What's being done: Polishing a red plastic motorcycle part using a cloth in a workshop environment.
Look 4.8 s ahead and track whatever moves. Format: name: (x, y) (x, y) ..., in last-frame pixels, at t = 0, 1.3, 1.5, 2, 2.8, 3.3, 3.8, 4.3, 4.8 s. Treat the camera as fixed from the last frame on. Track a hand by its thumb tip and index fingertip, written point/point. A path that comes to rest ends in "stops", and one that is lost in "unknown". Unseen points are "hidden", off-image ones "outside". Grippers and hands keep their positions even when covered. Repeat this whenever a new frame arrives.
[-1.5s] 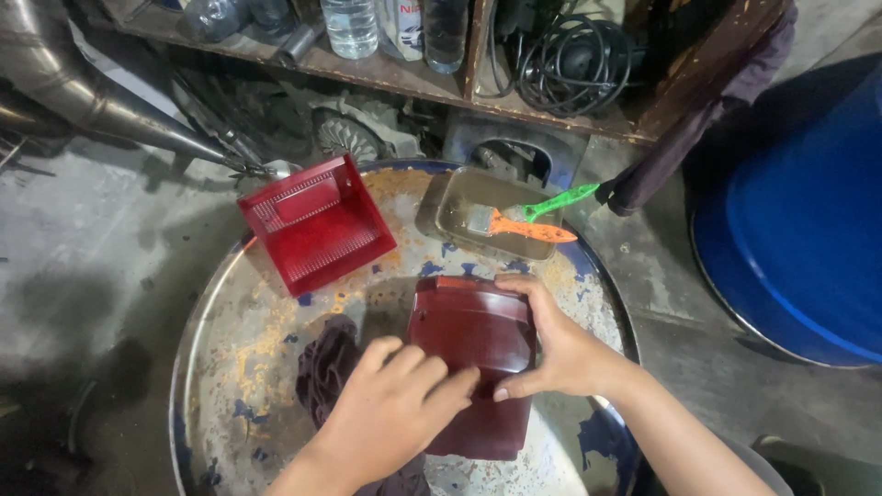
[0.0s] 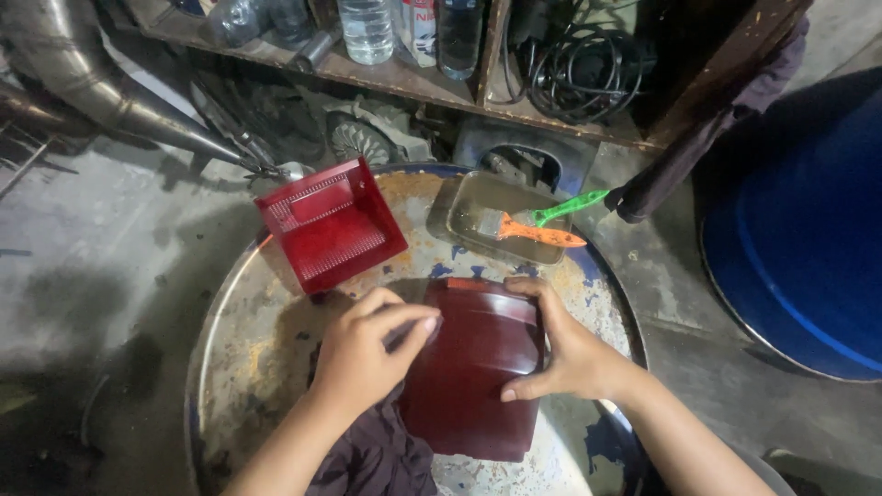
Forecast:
left hand: (429, 321)/(434, 314) (447, 370)/(451, 340) (443, 368)/(450, 334) (420, 351)/(429, 350) (426, 346)/(429, 321) (434, 355)/(436, 350) (440, 377)/(442, 353) (449, 371)/(441, 360) (442, 370)/(446, 361)

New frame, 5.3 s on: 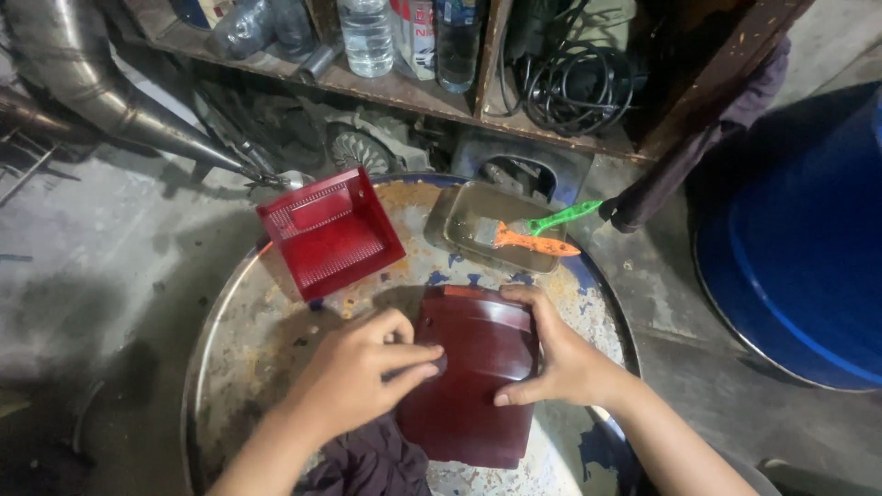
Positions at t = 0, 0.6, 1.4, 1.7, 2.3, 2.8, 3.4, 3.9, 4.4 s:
left hand: (431, 369)/(441, 351) (427, 370)/(433, 362) (441, 366)/(442, 351) (426, 377)/(441, 350) (426, 355)/(428, 339) (429, 359)/(436, 353) (449, 361)/(454, 351) (438, 370)/(447, 360) (436, 369)/(442, 364)

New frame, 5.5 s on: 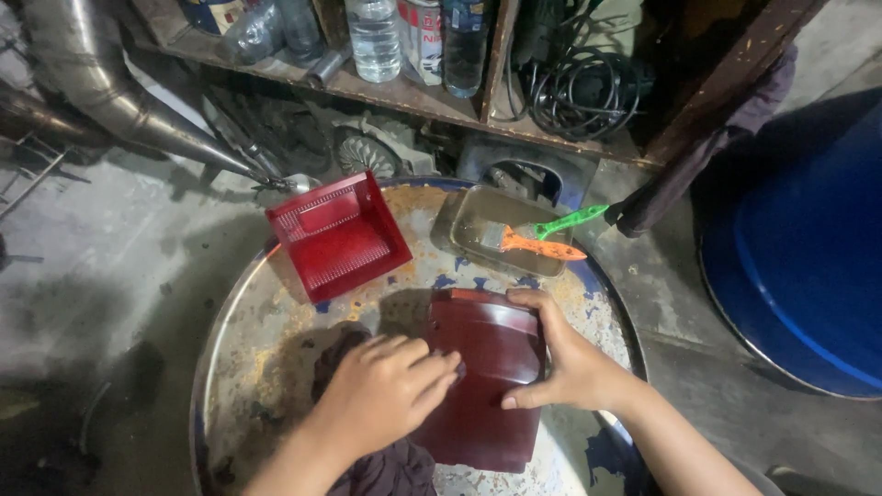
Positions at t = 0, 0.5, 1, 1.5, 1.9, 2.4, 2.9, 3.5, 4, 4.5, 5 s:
dark red curved plastic cover: (481, 380) (484, 380) (484, 378) (476, 333) (462, 327) (477, 330) (464, 335) (486, 357) (487, 356) (474, 337) (476, 335)
dark purple cloth: (391, 464) (392, 464) (387, 457) (376, 438) (402, 450) (405, 406) (357, 404) (426, 425) (422, 451) (432, 468) (431, 469)
left hand: (450, 374)/(456, 364) (441, 370)/(450, 360) (429, 350)/(444, 342) (375, 365)/(368, 363) (368, 476)/(378, 462) (420, 321)/(418, 293) (488, 407)/(511, 399) (426, 333)/(441, 309) (459, 366)/(483, 342) (492, 392)/(511, 387) (500, 395)/(499, 387)
right hand: (503, 403)/(507, 299) (518, 360)/(511, 300) (528, 322)/(535, 292) (553, 306)/(555, 287) (534, 321)/(542, 293) (524, 343)/(532, 294) (528, 381)/(527, 321) (532, 391)/(531, 330) (529, 427)/(523, 270) (510, 421)/(510, 277) (508, 421)/(509, 281)

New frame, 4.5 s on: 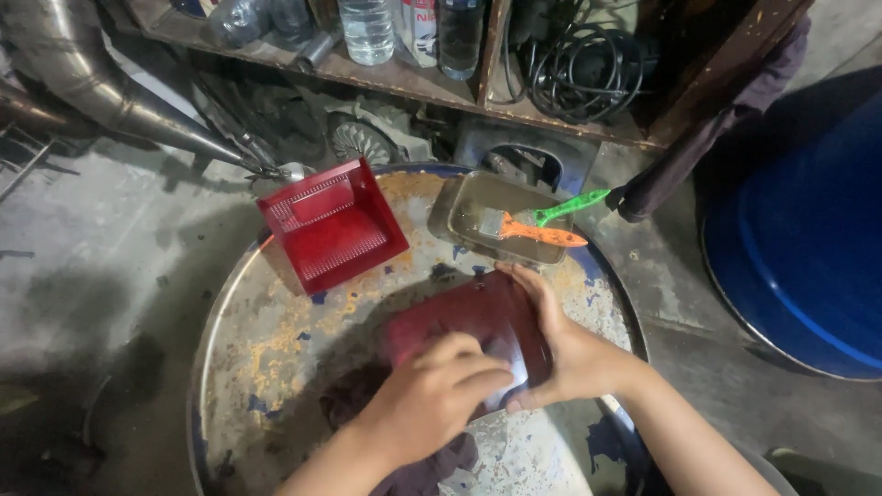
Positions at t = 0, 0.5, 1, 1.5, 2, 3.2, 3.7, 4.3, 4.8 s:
dark red curved plastic cover: (471, 328) (473, 325) (470, 327) (468, 315) (470, 309) (476, 337) (473, 337) (477, 349) (476, 349)
dark purple cloth: (430, 460) (429, 461) (357, 400) (358, 401) (360, 402) (411, 461) (411, 463) (406, 448) (401, 447)
left hand: (490, 383)/(510, 377) (499, 386)/(498, 377) (506, 394)/(508, 395) (518, 380)/(523, 373) (511, 362)/(518, 357) (484, 413)/(494, 397) (489, 402)/(492, 390) (459, 340)/(461, 326) (457, 340)/(459, 307)
right hand: (509, 412)/(508, 265) (507, 412)/(507, 269) (517, 415)/(509, 266) (519, 414)/(512, 284) (513, 417)/(508, 283) stops

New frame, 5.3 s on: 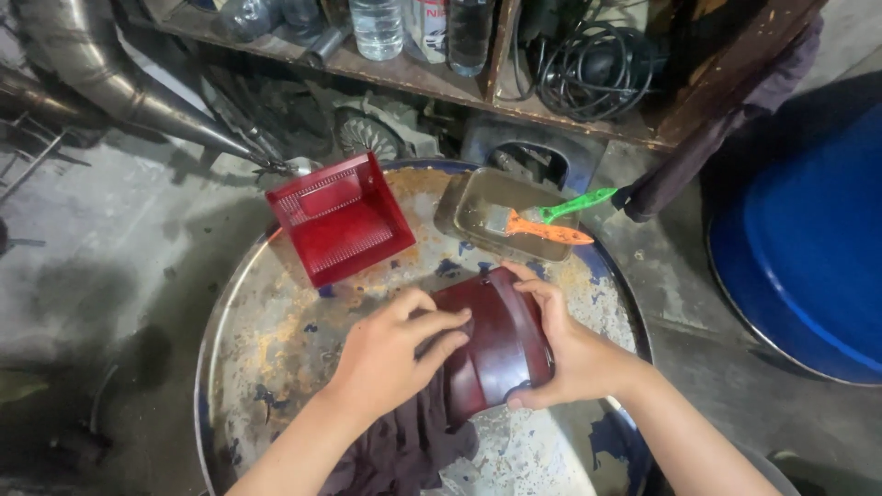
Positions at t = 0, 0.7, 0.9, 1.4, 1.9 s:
left hand: (461, 338)/(465, 318) (466, 414)/(475, 411) (441, 378)/(463, 378) (435, 373)/(453, 376) (442, 349)/(443, 329)

